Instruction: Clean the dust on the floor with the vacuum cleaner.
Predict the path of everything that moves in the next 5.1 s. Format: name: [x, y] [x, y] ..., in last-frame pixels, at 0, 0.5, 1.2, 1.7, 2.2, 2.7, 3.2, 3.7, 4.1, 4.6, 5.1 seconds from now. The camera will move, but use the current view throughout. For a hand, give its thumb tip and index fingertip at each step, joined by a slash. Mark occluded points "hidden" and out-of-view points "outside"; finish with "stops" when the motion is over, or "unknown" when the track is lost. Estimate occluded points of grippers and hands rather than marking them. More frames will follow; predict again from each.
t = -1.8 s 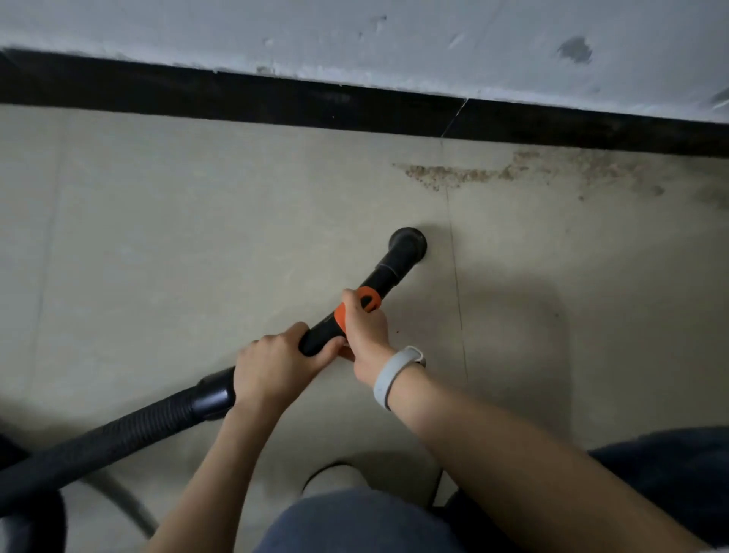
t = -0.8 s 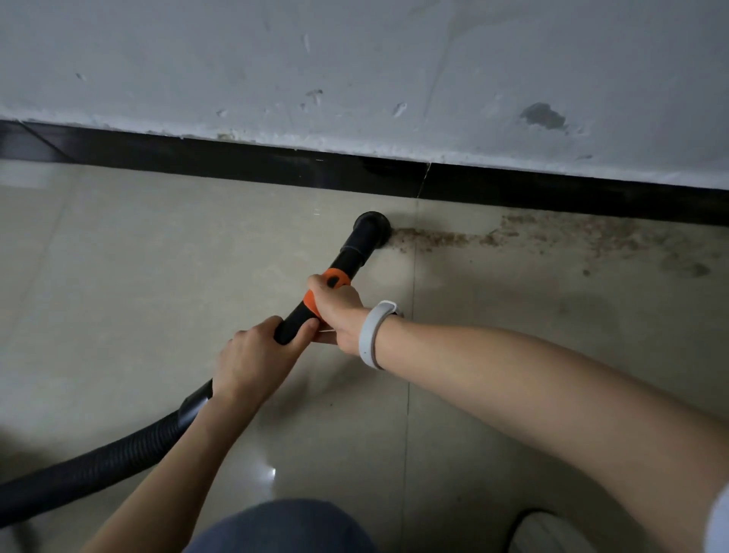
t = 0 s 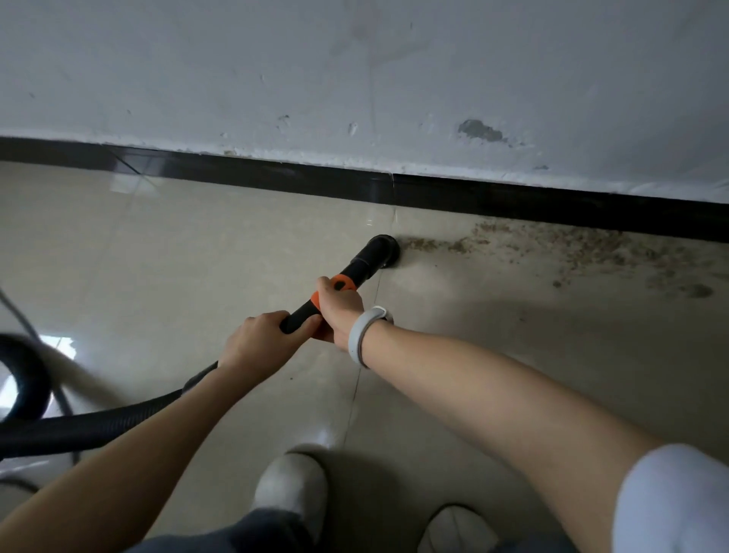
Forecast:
black vacuum hose wand with orange collar and round brush: [308, 310] [344, 313] [385, 310] [394, 313] [409, 302] [426, 298] [416, 300] [513, 296] [560, 287] [517, 301] [425, 316]
left hand: [316, 313]/[288, 343] [357, 315]/[328, 340] [398, 314]/[368, 335] [404, 318]/[378, 336] [422, 306]/[395, 324] [437, 305]/[407, 309] [428, 307]/[400, 315] [527, 303]/[491, 304] [576, 295]/[532, 295] [533, 306]/[496, 312] [436, 322]/[406, 333]
right hand: [316, 281]/[318, 301] [360, 283]/[360, 298] [401, 279]/[402, 296] [404, 282]/[406, 296] [421, 271]/[423, 283] [437, 269]/[436, 281] [430, 269]/[433, 281] [524, 269]/[522, 283] [572, 263]/[569, 275] [531, 270]/[527, 288] [439, 282]/[441, 299]

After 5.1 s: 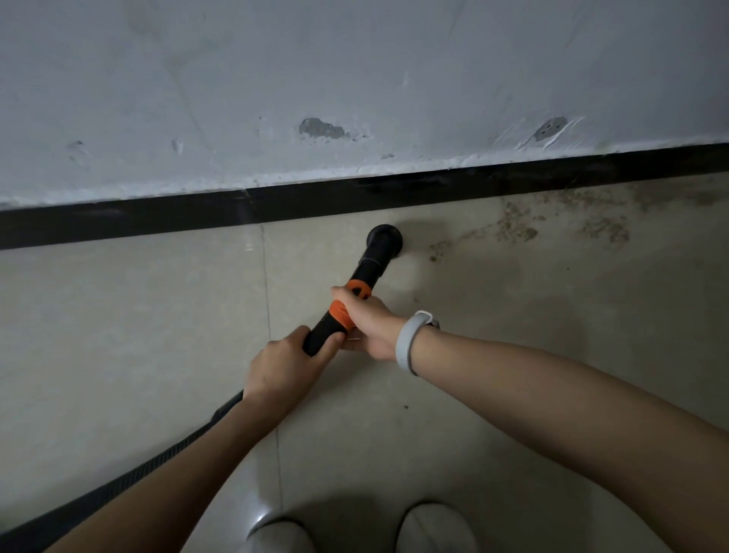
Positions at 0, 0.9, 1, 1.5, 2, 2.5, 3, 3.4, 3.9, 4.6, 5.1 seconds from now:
black vacuum hose wand with orange collar and round brush: [326, 327] [295, 365] [302, 355] [292, 439] [250, 428] [233, 417] [245, 426] [283, 377] [313, 384] [275, 417] [268, 426]
left hand: [339, 330]/[311, 353] [310, 371]/[282, 389] [315, 362]/[287, 382] [306, 457]/[272, 450] [262, 439]/[228, 450] [241, 430]/[192, 434] [253, 434]/[206, 447] [300, 388]/[257, 394] [326, 393]/[288, 398] [290, 431]/[252, 443] [285, 437]/[245, 451]
right hand: [329, 289]/[336, 305] [298, 328]/[306, 337] [303, 319]/[310, 332] [305, 400]/[310, 412] [311, 396]/[326, 373] [309, 390]/[309, 363] [331, 429]/[327, 395] [354, 352]/[340, 322] [337, 334]/[402, 314] [319, 373]/[367, 386] [291, 368]/[379, 365]

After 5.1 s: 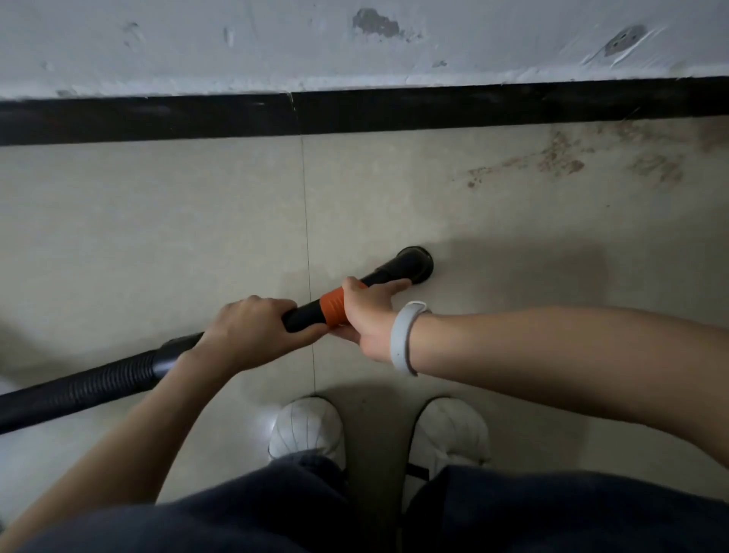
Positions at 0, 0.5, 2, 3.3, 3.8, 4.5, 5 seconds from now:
black vacuum hose wand with orange collar and round brush: [311, 314] [304, 334] [468, 248] [521, 297] [554, 300] [524, 239] [549, 219]
left hand: [327, 323]/[291, 330] [313, 345]/[277, 342] [495, 245]/[471, 271] [542, 294]/[526, 315] [583, 301]/[551, 319] [551, 237]/[534, 260] [576, 217]/[552, 240]
right hand: [332, 267]/[411, 275] [345, 318]/[360, 333] [468, 209]/[479, 216] [520, 252]/[536, 238] [555, 260]/[562, 261] [518, 197]/[527, 194] [548, 183]/[552, 183]

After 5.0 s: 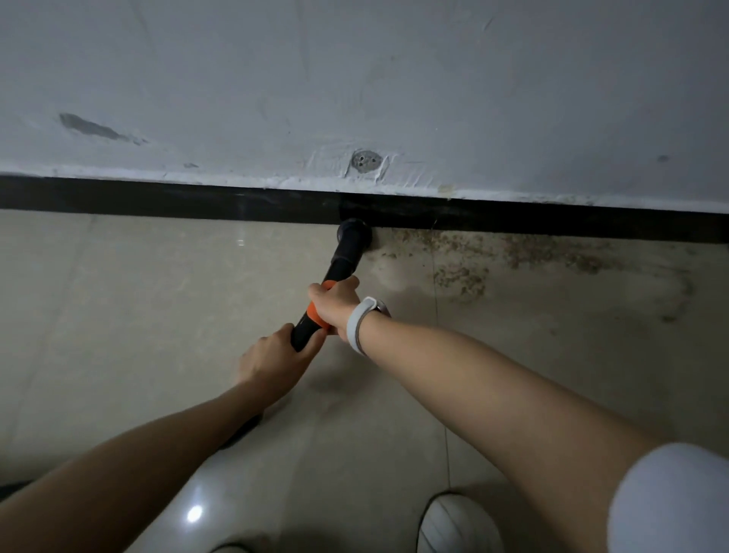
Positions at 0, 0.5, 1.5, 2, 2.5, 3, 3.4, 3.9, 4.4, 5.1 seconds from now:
black vacuum hose wand with orange collar and round brush: [308, 325] [325, 317] [377, 310] [371, 316] [257, 340] [297, 351] [312, 320] [337, 309] [339, 370] [363, 387]
left hand: [321, 328]/[297, 350] [342, 320]/[318, 341] [396, 315]/[364, 326] [392, 319]/[367, 340] [272, 339]/[264, 373] [317, 347]/[312, 375] [326, 303]/[324, 345] [354, 288]/[349, 328] [358, 368]/[347, 400] [380, 384]/[366, 413]
right hand: [313, 287]/[340, 285] [334, 279]/[356, 282] [383, 271]/[404, 280] [386, 273]/[408, 280] [269, 294]/[296, 304] [309, 301]/[335, 315] [319, 267]/[342, 286] [351, 257]/[370, 277] [358, 325]/[378, 338] [386, 349]/[393, 359]

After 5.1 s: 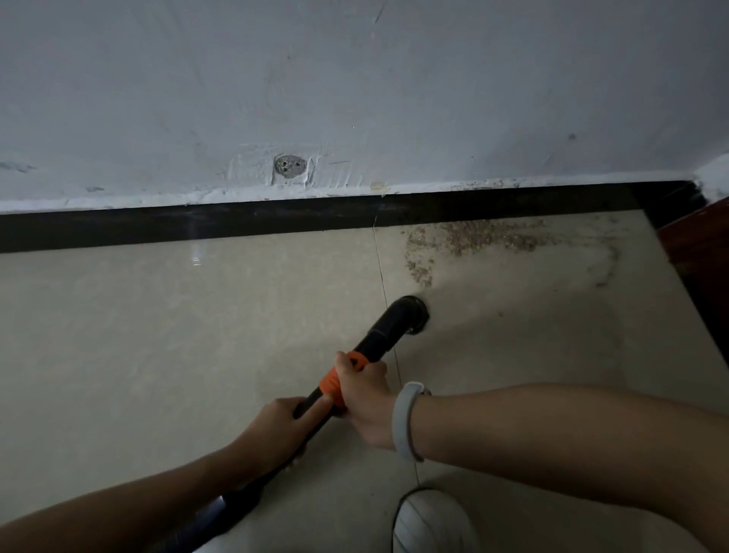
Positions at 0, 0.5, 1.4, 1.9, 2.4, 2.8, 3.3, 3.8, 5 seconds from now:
black vacuum hose wand with orange collar and round brush: [317, 399] [321, 337] [320, 308] [322, 309] [348, 305] [393, 309] [419, 309] [448, 303] [529, 282]
left hand: [332, 394]/[322, 425] [339, 331]/[327, 364] [337, 299]/[328, 333] [335, 294]/[332, 329] [364, 293]/[360, 331] [410, 297]/[405, 336] [441, 296]/[434, 332] [472, 292]/[460, 325] [557, 272]/[534, 304]
right hand: [337, 356]/[346, 365] [336, 292]/[344, 305] [338, 262]/[353, 277] [338, 261]/[356, 277] [357, 258]/[374, 276] [393, 260]/[403, 275] [423, 259]/[431, 273] [454, 258]/[458, 271] [540, 242]/[536, 257]

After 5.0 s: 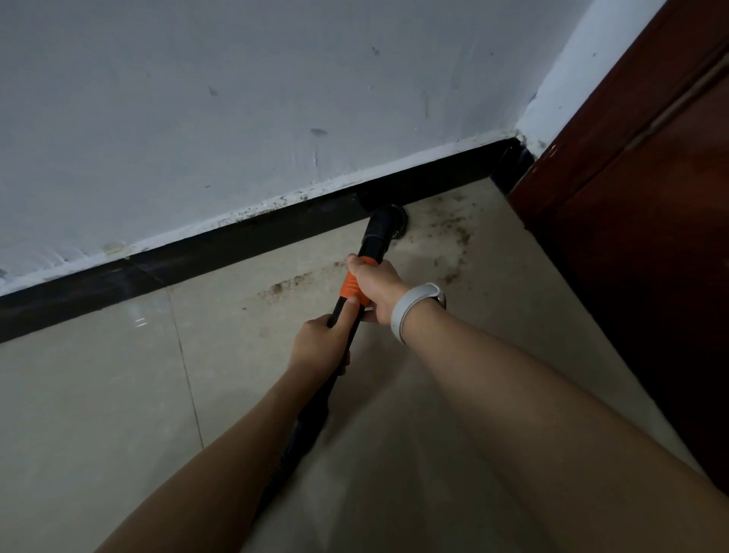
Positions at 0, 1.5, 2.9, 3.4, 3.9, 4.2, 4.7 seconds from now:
black vacuum hose wand with orange collar and round brush: [346, 308] [446, 253] [79, 481] [125, 446] [179, 417] [206, 397] [256, 368]
left hand: [358, 295]/[358, 333] [463, 240]/[456, 278] [58, 471]/[87, 523] [106, 427]/[139, 466] [167, 396]/[183, 446] [196, 377]/[209, 428] [250, 345]/[262, 394]
right hand: [349, 257]/[364, 270] [453, 210]/[458, 226] [74, 402]/[105, 418] [119, 370]/[165, 382] [179, 346]/[221, 355] [207, 329]/[245, 339] [255, 303]/[286, 318]

